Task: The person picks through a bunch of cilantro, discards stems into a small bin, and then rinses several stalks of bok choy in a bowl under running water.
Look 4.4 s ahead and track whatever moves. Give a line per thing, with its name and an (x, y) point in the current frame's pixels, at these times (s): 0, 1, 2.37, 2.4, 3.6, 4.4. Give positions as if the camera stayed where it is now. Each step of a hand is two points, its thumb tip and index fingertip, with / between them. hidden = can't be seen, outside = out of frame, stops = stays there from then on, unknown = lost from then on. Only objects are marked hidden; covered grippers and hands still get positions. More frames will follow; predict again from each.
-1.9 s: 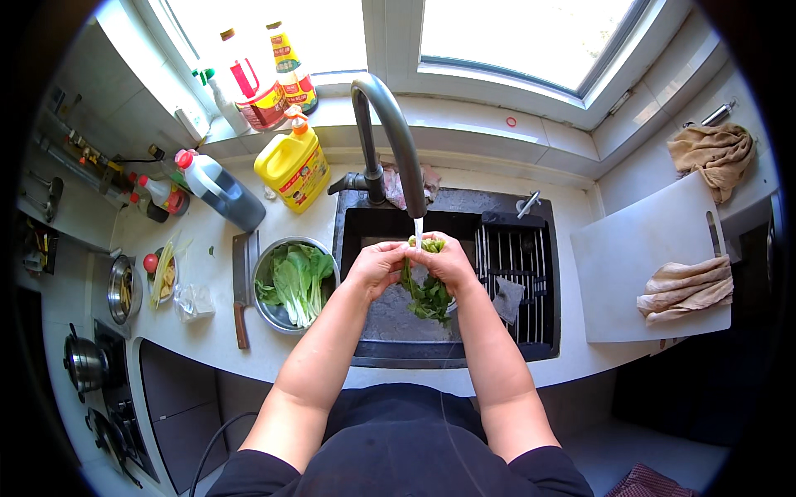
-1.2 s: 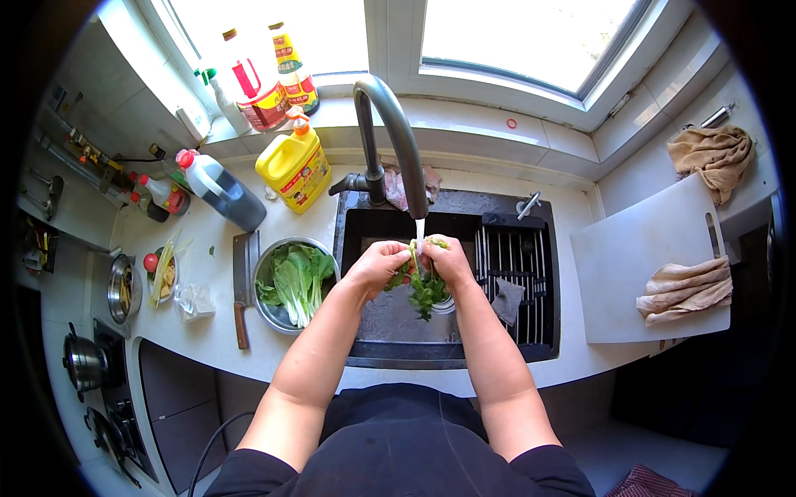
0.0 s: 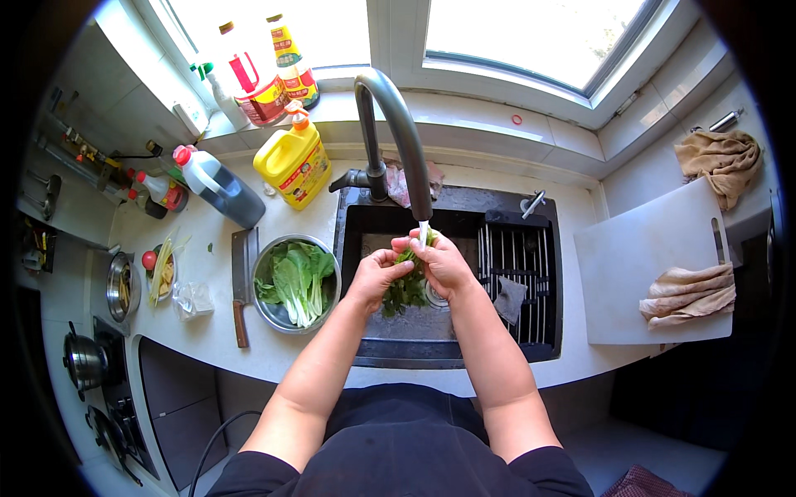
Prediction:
bunch of cilantro: (407, 281) (419, 247) (435, 295) (433, 295) (302, 270) (250, 277)
left hand: (407, 262)/(400, 254) (375, 231)/(355, 213) (392, 284)/(384, 280) (392, 285)/(387, 286) (281, 281)/(280, 274) (242, 297)/(222, 291)
right hand: (413, 239)/(409, 231) (448, 218)/(442, 211) (445, 277)/(445, 272) (445, 276)/(445, 270) (309, 254)/(312, 248) (247, 246)/(252, 233)

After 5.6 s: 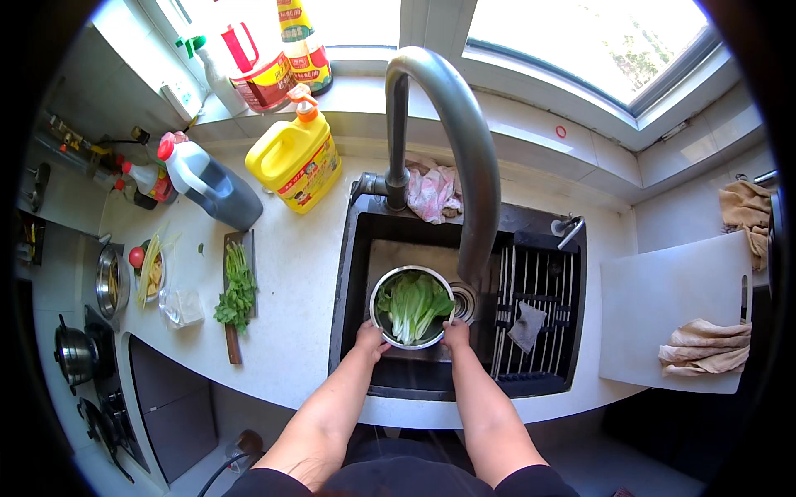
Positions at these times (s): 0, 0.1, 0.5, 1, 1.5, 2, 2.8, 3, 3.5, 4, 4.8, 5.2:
bunch of bok choy: (413, 304) (411, 304) (413, 301) (416, 314) (412, 348) (427, 348) (397, 353) (418, 337) (400, 357) (427, 318) (417, 349) (430, 320)
left hand: (382, 327)/(379, 318) (379, 329)/(372, 320) (384, 335)/(378, 326) (429, 330)/(427, 302) (406, 316)/(421, 319) (410, 338)/(415, 325) (422, 325)/(419, 317) (424, 324)/(417, 312) (412, 314)/(417, 317) (409, 307)/(417, 322) (408, 321)/(405, 325) (393, 322)/(388, 317)
right hand: (442, 319)/(446, 320) (440, 317)/(444, 315) (399, 338)/(397, 335) (433, 316)/(438, 297) (439, 322)/(435, 307) (460, 309)/(446, 291) (438, 316)/(434, 316) (434, 315)/(431, 316) (420, 325)/(419, 312) (427, 312)/(420, 324) (419, 307)/(414, 312) (470, 286)/(458, 292)

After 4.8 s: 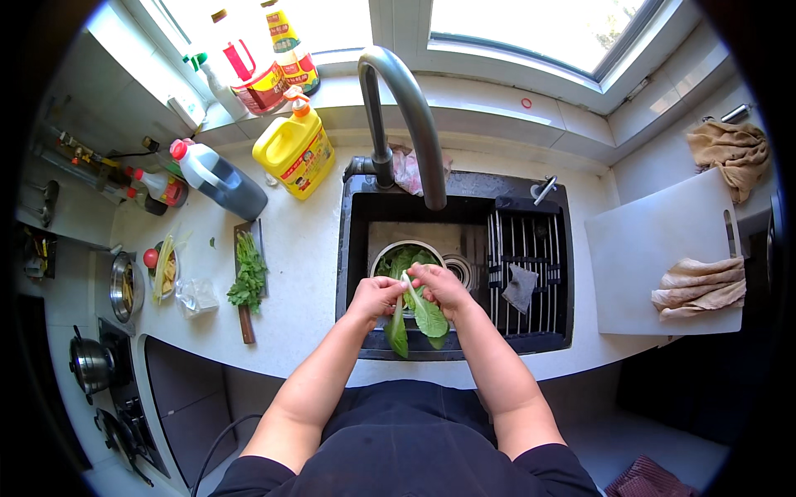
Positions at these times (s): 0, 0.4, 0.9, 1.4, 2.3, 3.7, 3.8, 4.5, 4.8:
bunch of bok choy: (417, 312) (429, 286) (405, 273) (413, 283) (409, 302) (410, 310) stops
left hand: (406, 284)/(404, 288) (396, 296)/(391, 293) (393, 284)/(389, 277) (407, 281)/(404, 260) (410, 283)/(409, 267) (411, 280)/(403, 253) (410, 279)/(402, 253) (398, 270)/(398, 262) (394, 263)/(398, 260)
right hand: (415, 270)/(411, 277) (462, 252)/(452, 259) (420, 271)/(423, 267) (408, 285)/(408, 268) (420, 279)/(422, 283) (406, 269)/(406, 260) (405, 273)/(409, 264) (423, 257)/(419, 264) (408, 272)/(406, 261)

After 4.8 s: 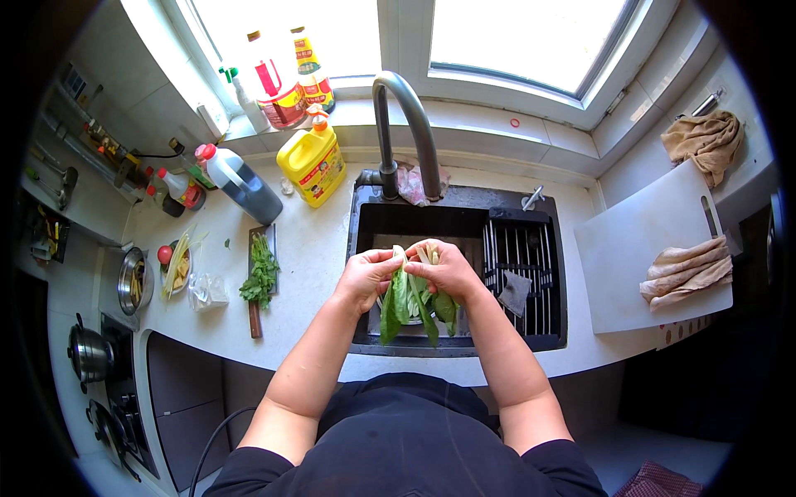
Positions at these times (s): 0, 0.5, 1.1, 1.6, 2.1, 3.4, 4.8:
bunch of bok choy: (409, 298) (401, 304) (404, 302) (404, 305) (409, 303) (423, 285) (426, 300)
left hand: (398, 256)/(401, 255) (401, 264)/(406, 271) (409, 269)/(411, 280) (393, 255)/(395, 270) (412, 262)/(412, 272) (392, 238)/(405, 244) (395, 267)/(404, 278)
right hand: (410, 261)/(408, 254) (414, 264)/(413, 262) (416, 277)/(416, 281) (424, 256)/(419, 264) (409, 276)/(409, 270) (422, 258)/(417, 258) (415, 274)/(407, 277)

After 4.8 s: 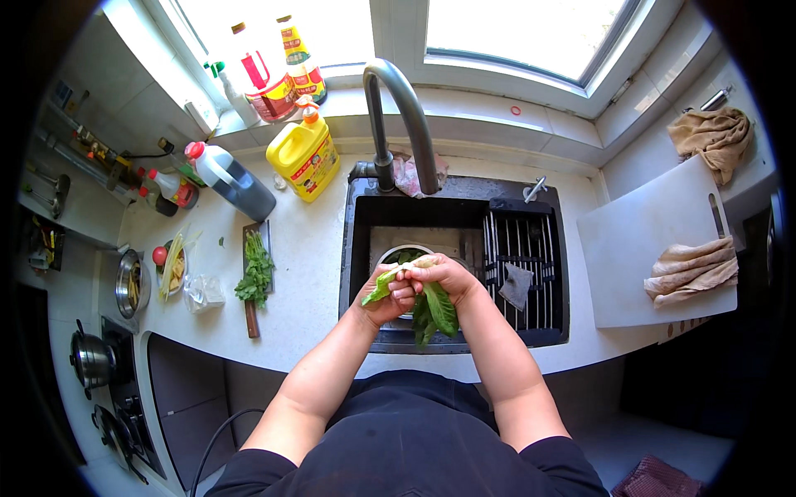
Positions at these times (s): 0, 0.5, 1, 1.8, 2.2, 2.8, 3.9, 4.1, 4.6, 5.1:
bunch of bok choy: (424, 298) (422, 296) (437, 290) (435, 294) (413, 274) (428, 294) (412, 299) (410, 299) (417, 300) (412, 304)
left hand: (391, 264)/(400, 276) (401, 252)/(409, 262) (407, 284)/(404, 293) (414, 306)/(402, 293) (403, 291)/(390, 282) (423, 292)/(416, 273) (408, 279)/(405, 270) (406, 279)/(401, 271) (403, 271)/(396, 264) (405, 271)/(404, 263)
right hand: (412, 272)/(404, 274) (418, 259)/(413, 261) (424, 260)/(427, 264) (451, 263)/(454, 267) (415, 281)/(418, 268) (415, 291)/(417, 276) (412, 287)/(420, 276) (417, 284)/(418, 273) (423, 286)/(423, 277) (416, 277)/(421, 272)

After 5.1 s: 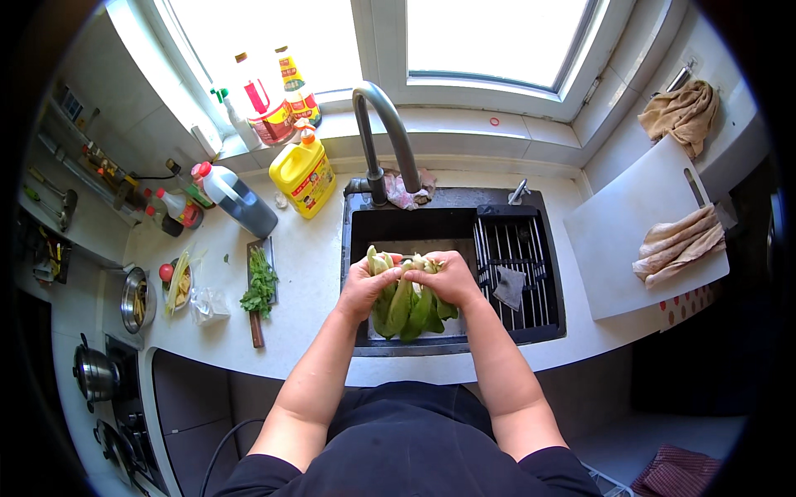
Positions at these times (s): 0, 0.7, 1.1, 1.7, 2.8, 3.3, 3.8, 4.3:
bunch of bok choy: (407, 301) (421, 306) (409, 305) (387, 309) (397, 312) (404, 311) (405, 306) (393, 308)
left hand: (398, 269)/(397, 263) (406, 277)/(402, 270) (399, 270)/(404, 267) (390, 274)/(401, 277) (392, 275)/(399, 274) (389, 268)/(395, 267) (406, 277)/(400, 270) (395, 285)/(392, 284)
right hand: (409, 275)/(413, 271) (431, 272)/(429, 278) (434, 257)/(426, 266) (409, 273)/(406, 276) (410, 270)/(409, 273) (405, 267)/(405, 266) (402, 269)/(405, 271) (407, 284)/(411, 288)

